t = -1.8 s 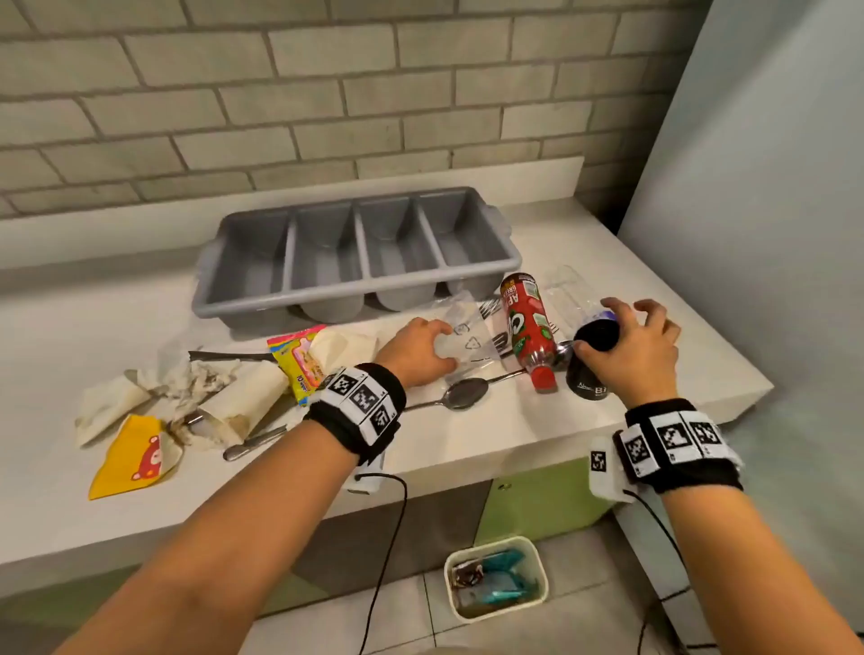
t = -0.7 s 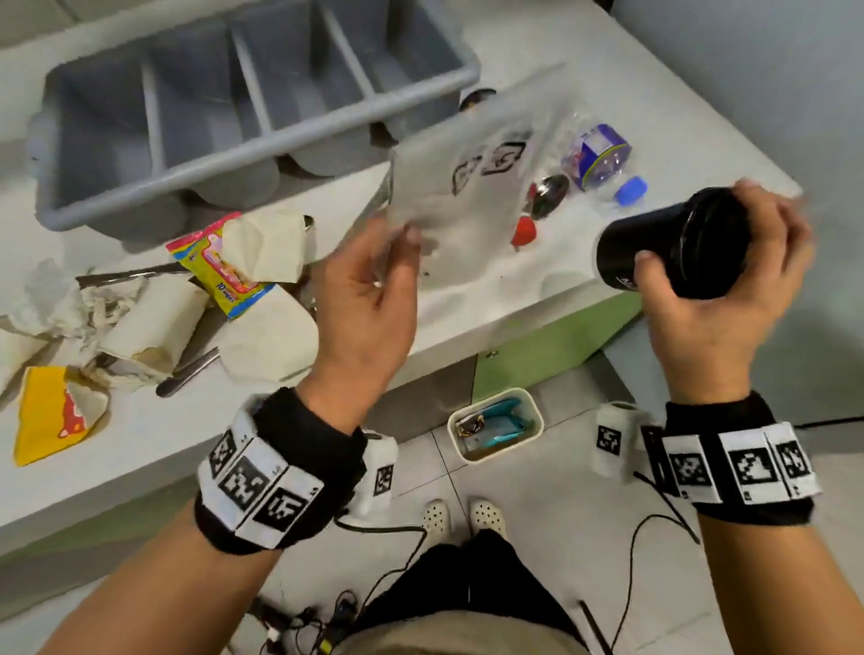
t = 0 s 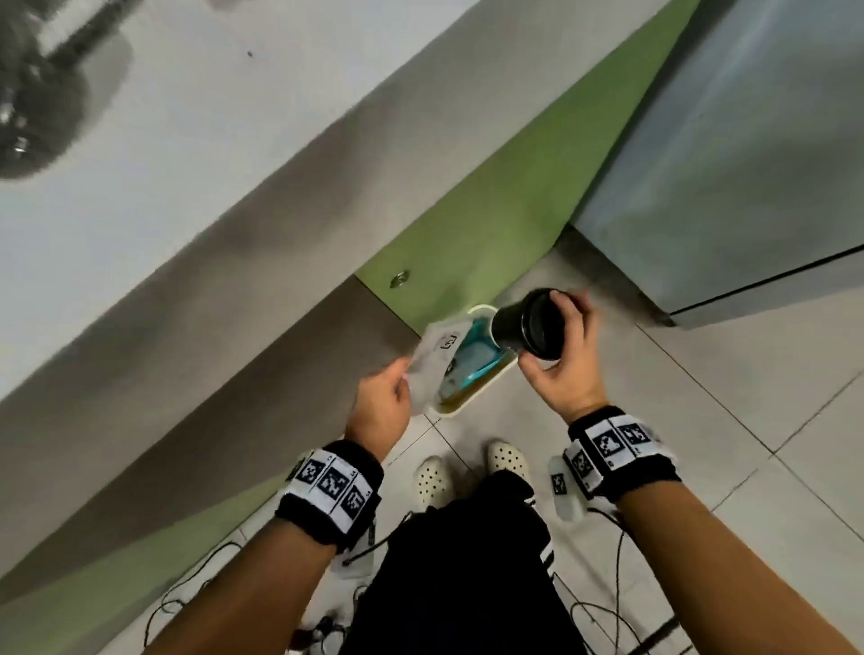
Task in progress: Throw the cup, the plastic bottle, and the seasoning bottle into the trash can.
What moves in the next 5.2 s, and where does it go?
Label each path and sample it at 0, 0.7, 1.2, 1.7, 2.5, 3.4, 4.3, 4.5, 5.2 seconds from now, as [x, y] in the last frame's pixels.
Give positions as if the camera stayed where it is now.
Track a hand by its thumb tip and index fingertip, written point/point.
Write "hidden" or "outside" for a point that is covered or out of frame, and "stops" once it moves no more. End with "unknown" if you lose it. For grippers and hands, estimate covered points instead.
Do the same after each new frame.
translucent plastic bag: [436, 357] [459, 367] stops
black lidded cup: [529, 325] [482, 342] [484, 351] [484, 351] hidden hidden hidden hidden hidden
red-label bottle with red cap: outside outside outside outside outside [519, 312] [448, 373] [449, 375] [449, 381]
clear bottle with blue cap: outside outside outside outside outside [711, 222] [504, 304] [490, 310] [494, 335]
left hand: [402, 378]/[417, 357] [457, 373]/[449, 341] [500, 372]/[502, 360] unknown
right hand: [524, 352]/[548, 296] [487, 370]/[487, 336] [526, 355]/[516, 351] outside outside [689, 325]/[747, 242] unknown

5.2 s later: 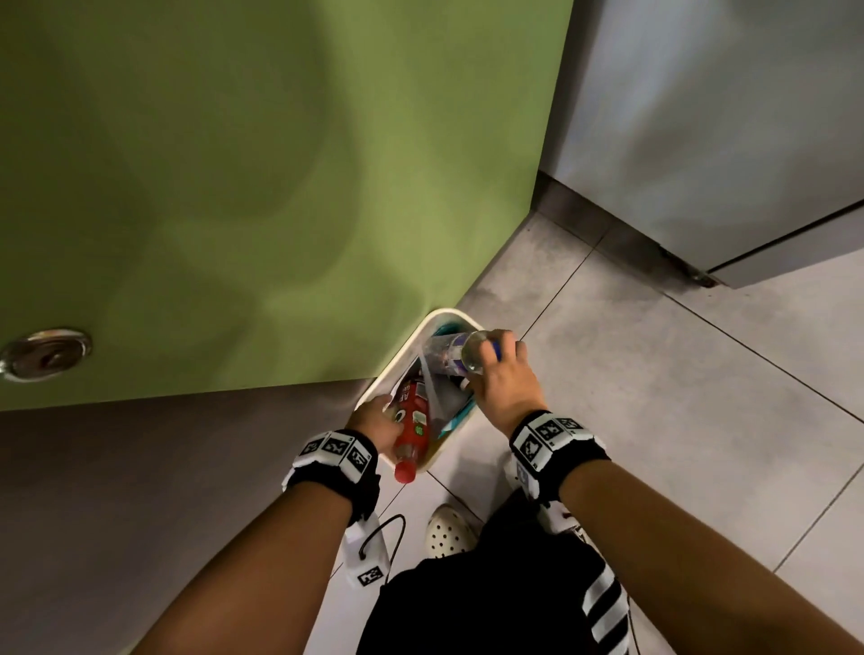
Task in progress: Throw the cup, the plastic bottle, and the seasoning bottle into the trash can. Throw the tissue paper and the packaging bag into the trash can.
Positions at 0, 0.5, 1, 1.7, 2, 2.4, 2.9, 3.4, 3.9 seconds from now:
left hand: [396, 426]/[389, 397] [395, 413]/[387, 390] [330, 519]/[367, 454] unknown
right hand: [474, 381]/[476, 349] [461, 372]/[451, 337] [439, 466]/[412, 431] unknown

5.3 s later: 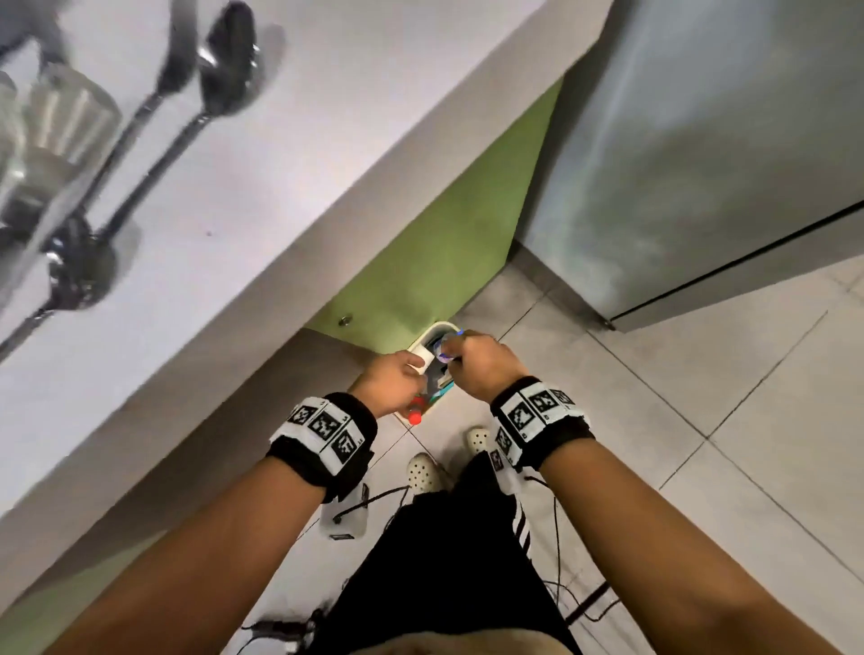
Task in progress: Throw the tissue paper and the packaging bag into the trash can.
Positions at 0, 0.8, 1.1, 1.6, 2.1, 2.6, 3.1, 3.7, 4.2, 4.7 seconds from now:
yellow torn paper cup piece: outside outside outside outside outside [105, 450] [399, 397] [431, 371] stops
torn white paper cup bottom: outside outside outside outside outside [146, 186] [443, 347] [447, 367] stops
left hand: [413, 379]/[418, 364] outside outside outside outside outside/[125, 461] [403, 376]/[408, 388] [438, 353]/[435, 371] [432, 372]/[424, 362] [362, 349]/[364, 325]
right hand: [450, 363]/[437, 351] outside outside outside outside [212, 180]/[173, 117] [468, 342]/[460, 336] [454, 366]/[446, 362] [463, 370]/[452, 351] [383, 363]/[377, 355]

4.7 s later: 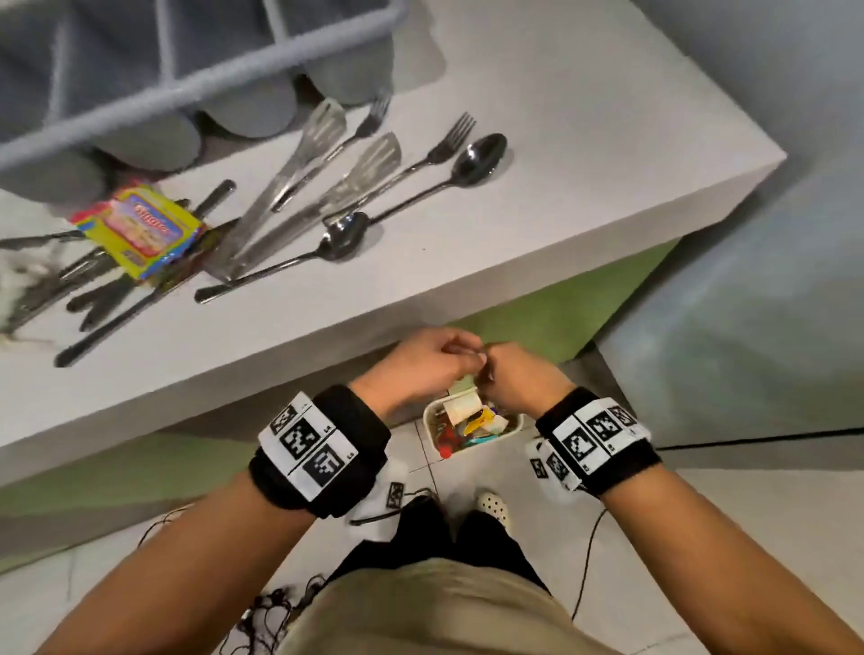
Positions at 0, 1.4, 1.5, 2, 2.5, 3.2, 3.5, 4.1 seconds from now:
crumpled white tissue: [20, 277] [36, 290] [35, 295] [38, 282] outside [259, 276] [450, 386] [471, 398]
colorful wipes packet: [139, 230] [134, 230] [134, 231] [136, 228] [109, 203] [379, 305] [532, 392] [512, 412]
left hand: [479, 359]/[482, 345] [22, 325]/[41, 248] [10, 341]/[49, 258] [6, 296]/[43, 264] outside [262, 296]/[248, 236] [446, 398]/[462, 357] [461, 398]/[464, 387]
right hand: [478, 378]/[472, 372] [136, 261]/[134, 186] [139, 261]/[130, 183] [144, 263]/[127, 181] [127, 204]/[86, 143] [399, 317]/[387, 246] [553, 405]/[559, 365] [526, 426]/[525, 407]

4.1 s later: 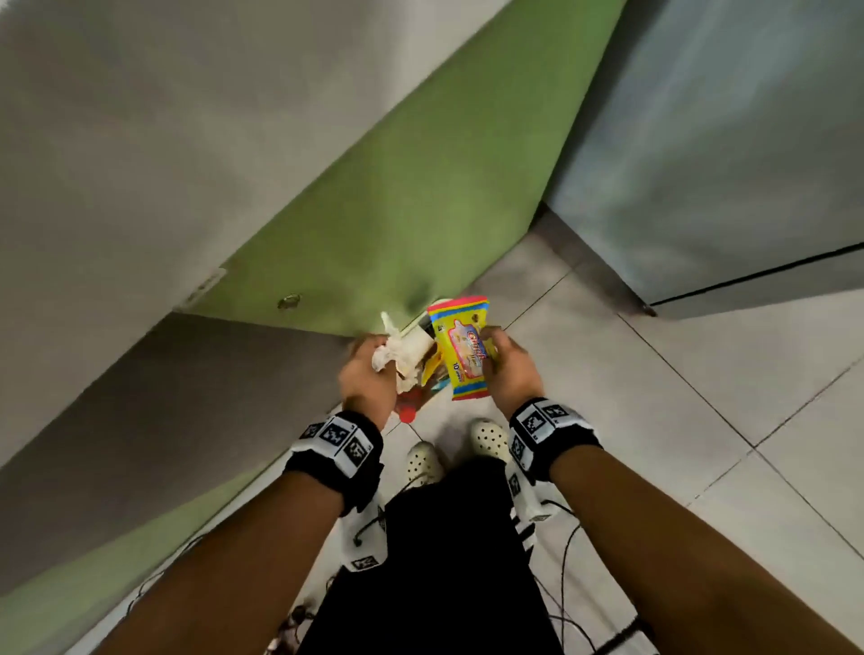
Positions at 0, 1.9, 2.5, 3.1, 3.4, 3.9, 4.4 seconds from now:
crumpled white tissue: [401, 351] [430, 368] stops
colorful wipes packet: [463, 347] [441, 338] stops

